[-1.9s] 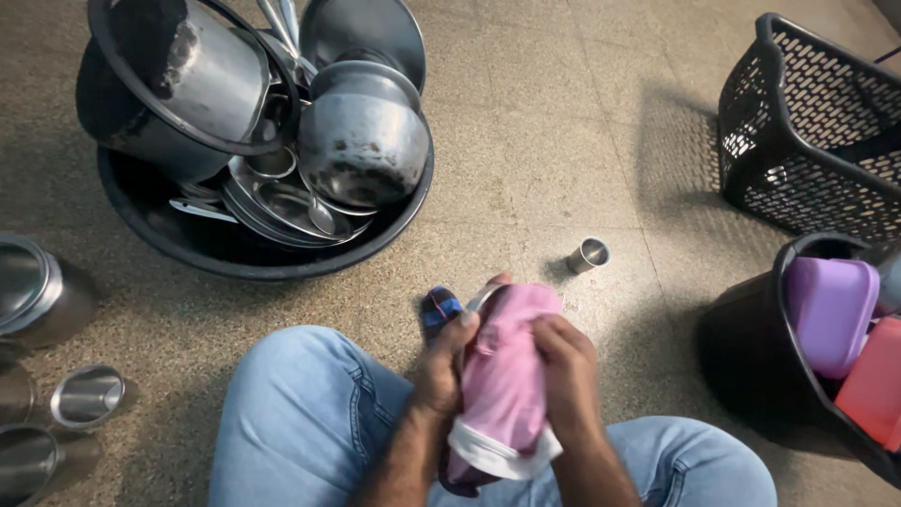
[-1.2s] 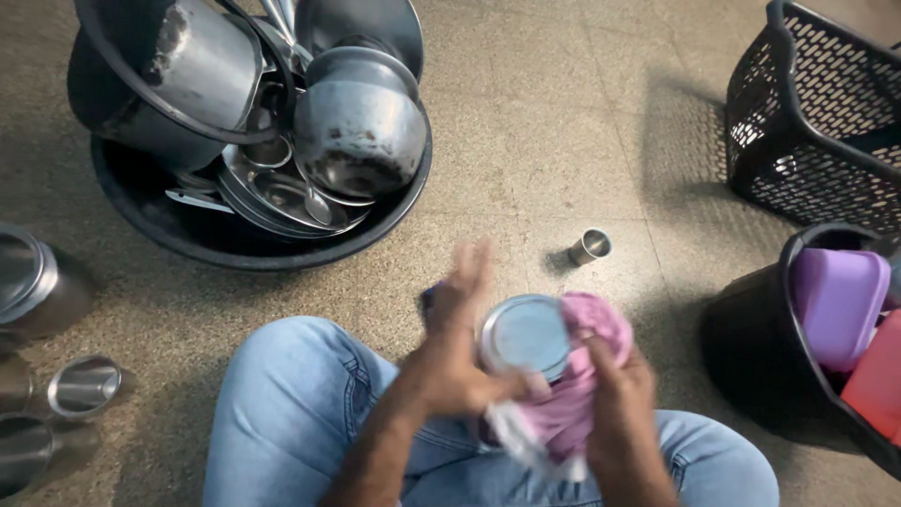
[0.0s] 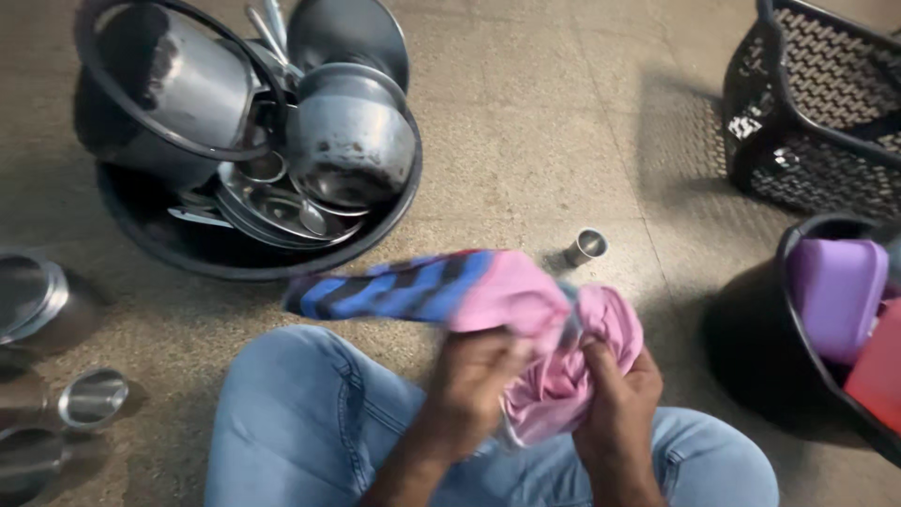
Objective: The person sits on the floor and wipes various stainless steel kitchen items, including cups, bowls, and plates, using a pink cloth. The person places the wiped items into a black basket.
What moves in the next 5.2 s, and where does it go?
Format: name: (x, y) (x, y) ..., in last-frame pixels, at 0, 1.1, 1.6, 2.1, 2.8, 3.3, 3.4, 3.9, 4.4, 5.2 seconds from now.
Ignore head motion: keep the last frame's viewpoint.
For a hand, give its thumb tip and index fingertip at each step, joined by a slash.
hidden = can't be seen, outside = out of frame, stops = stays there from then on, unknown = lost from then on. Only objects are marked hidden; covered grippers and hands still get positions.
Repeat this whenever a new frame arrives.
pink cloth with blue striped end: (528, 331) (541, 400) (528, 331) (492, 333) (508, 412) (511, 388) (509, 345) (478, 384) (472, 425) (506, 388)
flat round steel lid: (566, 317) (529, 344) (516, 324) (516, 329) (516, 337) (509, 323) (502, 320) (491, 321) (500, 352) (626, 398)
left hand: (521, 354)/(530, 339) (448, 329)/(478, 318) (490, 322)/(501, 342) (480, 337)/(492, 359) (544, 375)/(525, 384) (498, 343)/(498, 347) (497, 348)/(504, 344) (445, 334)/(466, 315) (436, 336)/(460, 322) (550, 353)/(545, 359)
right hand: (592, 344)/(596, 320) (595, 351)/(590, 318) (532, 337)/(523, 318) (505, 347)/(497, 314) (530, 357)/(498, 371) (534, 355)/(530, 328) (515, 353)/(516, 320) (514, 382)/(516, 358) (553, 344)/(528, 333) (712, 422)/(678, 407)

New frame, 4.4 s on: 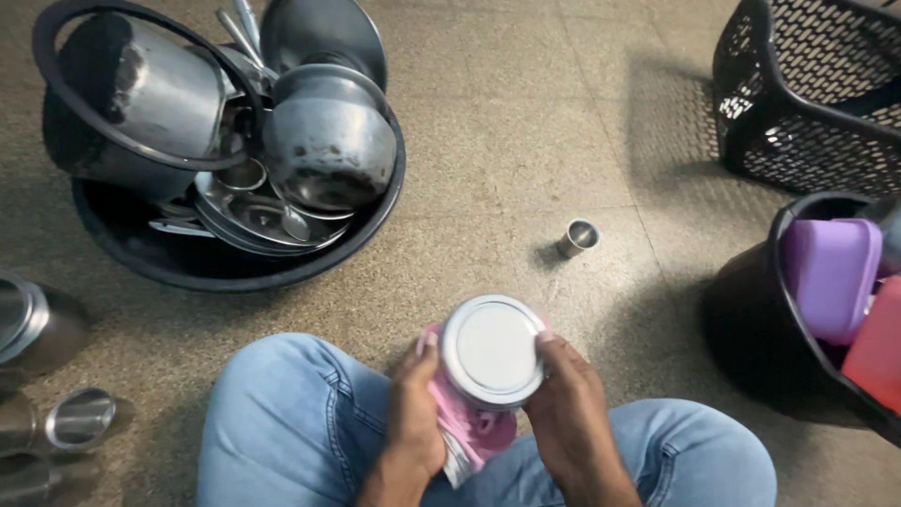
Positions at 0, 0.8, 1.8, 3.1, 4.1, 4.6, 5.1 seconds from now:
pink cloth with blue striped end: (472, 422) (523, 385) hidden hidden (504, 365) stops
flat round steel lid: (494, 351) (624, 392) outside outside hidden hidden hidden
left hand: (429, 338)/(452, 322) (546, 348)/(541, 354) outside outside outside (463, 247)/(470, 262) (269, 82)/(250, 60)
right hand: (546, 341)/(522, 331) (711, 413)/(676, 399) outside outside outside (516, 293)/(518, 295) (359, 33)/(359, 26)

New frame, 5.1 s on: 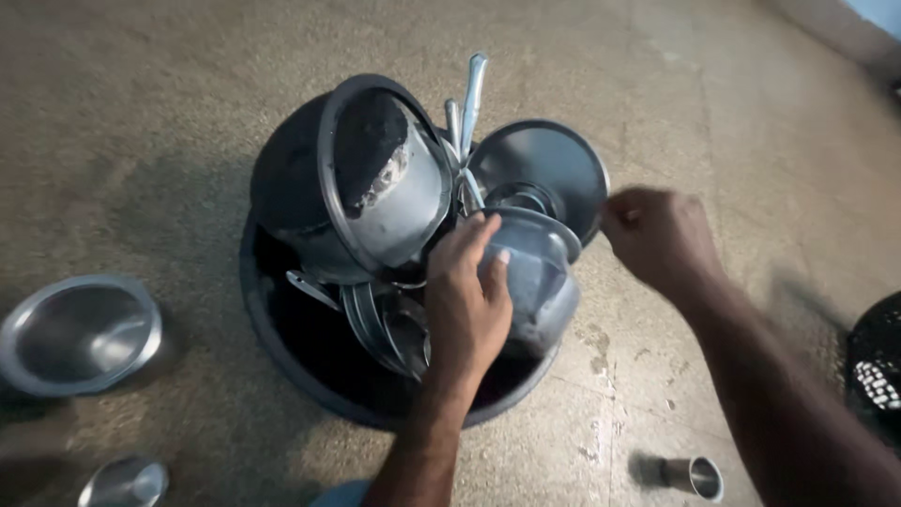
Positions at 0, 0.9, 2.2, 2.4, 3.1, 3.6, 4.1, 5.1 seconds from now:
small steel saucer with ringed centre: (521, 201) (600, 187) outside outside outside outside outside outside
left hand: (504, 255)/(495, 223) (484, 240)/(481, 219) outside outside outside outside outside outside
right hand: (602, 223)/(602, 211) (642, 207)/(648, 213) outside outside outside outside outside outside

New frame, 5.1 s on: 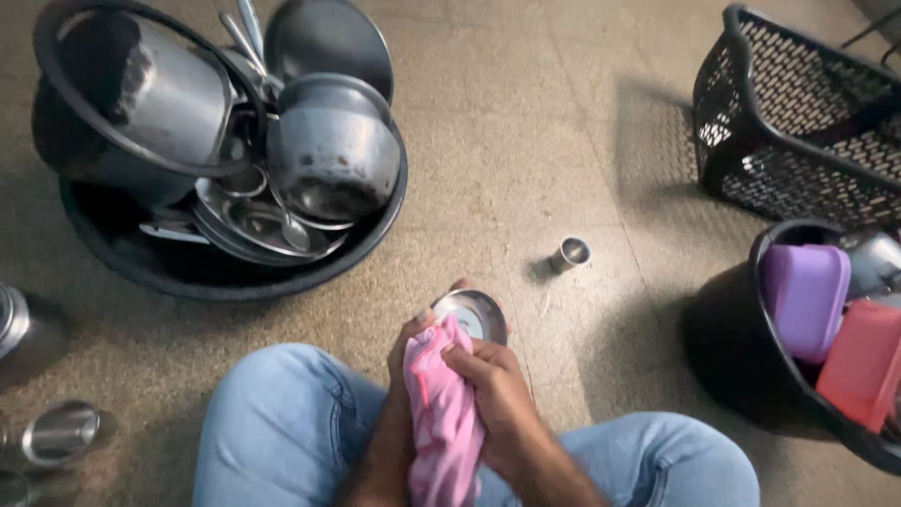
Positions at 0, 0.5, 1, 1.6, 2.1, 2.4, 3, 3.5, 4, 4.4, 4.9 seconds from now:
pink cloth with blue striped end: (443, 408) (508, 378) (450, 319) (565, 336) (529, 351) (510, 300) (482, 294) (503, 341) (537, 289) (464, 293) (486, 378)
small steel saucer with ringed centre: (469, 324) (450, 339) (477, 337) (441, 334) (485, 331) (484, 338) (483, 326) (482, 315) (495, 344) (474, 337) (504, 300)
left hand: (422, 316)/(462, 292) (408, 313)/(458, 289) (402, 315)/(441, 300) (404, 296)/(449, 291) (447, 298)/(464, 306) (466, 309)/(484, 308) (448, 320)/(472, 323) (456, 311)/(478, 321) (469, 315)/(489, 323) (461, 320)/(476, 331) (482, 320)/(500, 324)
right hand: (452, 343)/(436, 349) (546, 321)/(545, 309) (441, 386)/(426, 349) (611, 304)/(593, 290) (536, 331)/(540, 313) (504, 331)/(504, 299) (459, 347)/(474, 295) (538, 286)/(511, 280) (543, 301)/(539, 289) (505, 290)/(492, 267) (524, 325)/(489, 320)

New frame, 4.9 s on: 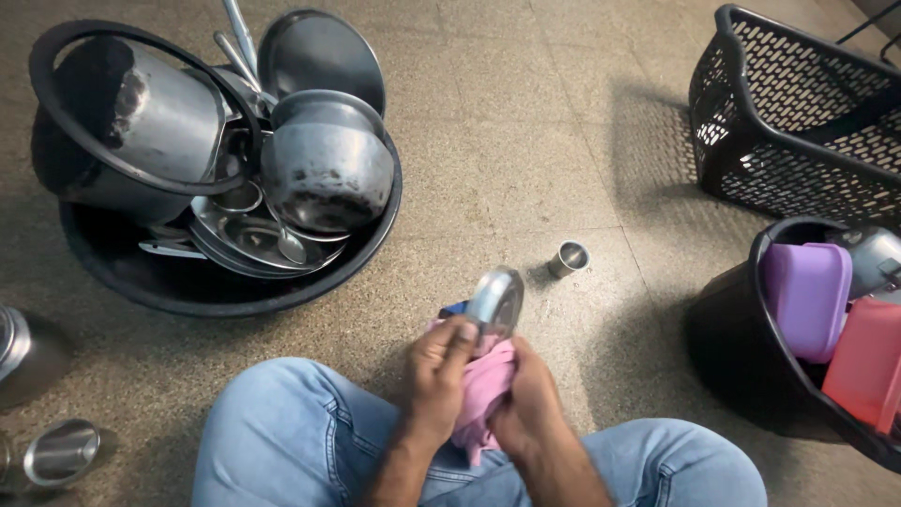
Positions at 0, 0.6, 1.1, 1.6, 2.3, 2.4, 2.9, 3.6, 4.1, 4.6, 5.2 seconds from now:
pink cloth with blue striped end: (483, 387) (483, 355) stops
small steel saucer with ringed centre: (494, 308) (494, 321) (706, 346) outside outside outside outside hidden hidden hidden hidden
left hand: (472, 329)/(491, 332) (495, 362)/(502, 352) (702, 340)/(667, 288) outside outside outside outside (764, 354)/(774, 342) (393, 262)/(390, 257) (243, 258)/(238, 250) (240, 255)/(240, 251)
right hand: (516, 333)/(482, 329) (532, 351)/(528, 361) (735, 376)/(731, 349) outside outside outside outside outside (494, 354)/(497, 344) (340, 209)/(341, 196) (339, 86)/(354, 72)

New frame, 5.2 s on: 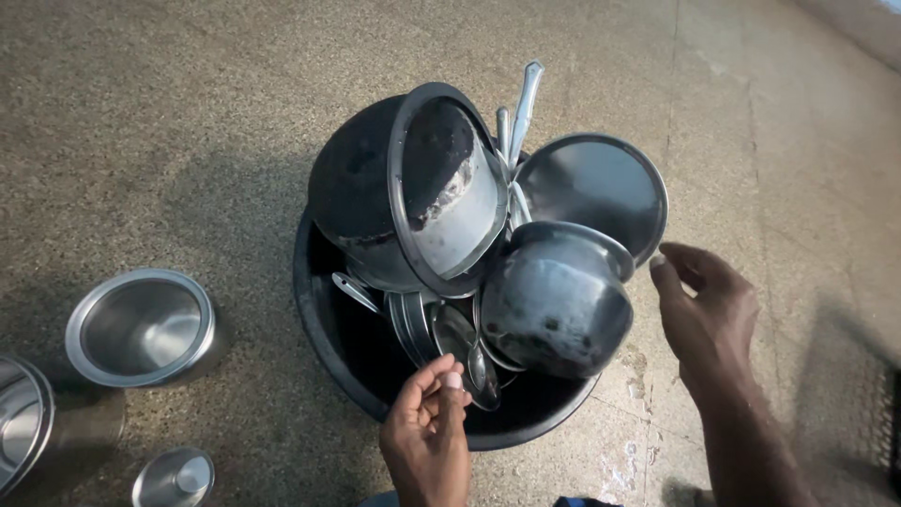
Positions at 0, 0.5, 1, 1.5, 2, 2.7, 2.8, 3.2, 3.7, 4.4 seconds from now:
pink cloth with blue striped end: (584, 503) (584, 503) (584, 503) (584, 503) (584, 503) outside outside outside outside outside
large rimmed steel plate: (591, 194) (590, 192) (633, 180) (659, 154) (753, 207) outside outside outside outside outside
left hand: (454, 376)/(448, 361) (464, 378)/(458, 362) (471, 373)/(467, 361) (472, 376)/(468, 361) (492, 379)/(487, 363) (564, 484)/(566, 456) (559, 493)/(564, 464) outside outside outside
right hand: (652, 263)/(666, 247) (642, 229)/(691, 203) (701, 202)/(719, 201) (747, 190)/(762, 200) (770, 275)/(771, 278) outside outside outside outside outside

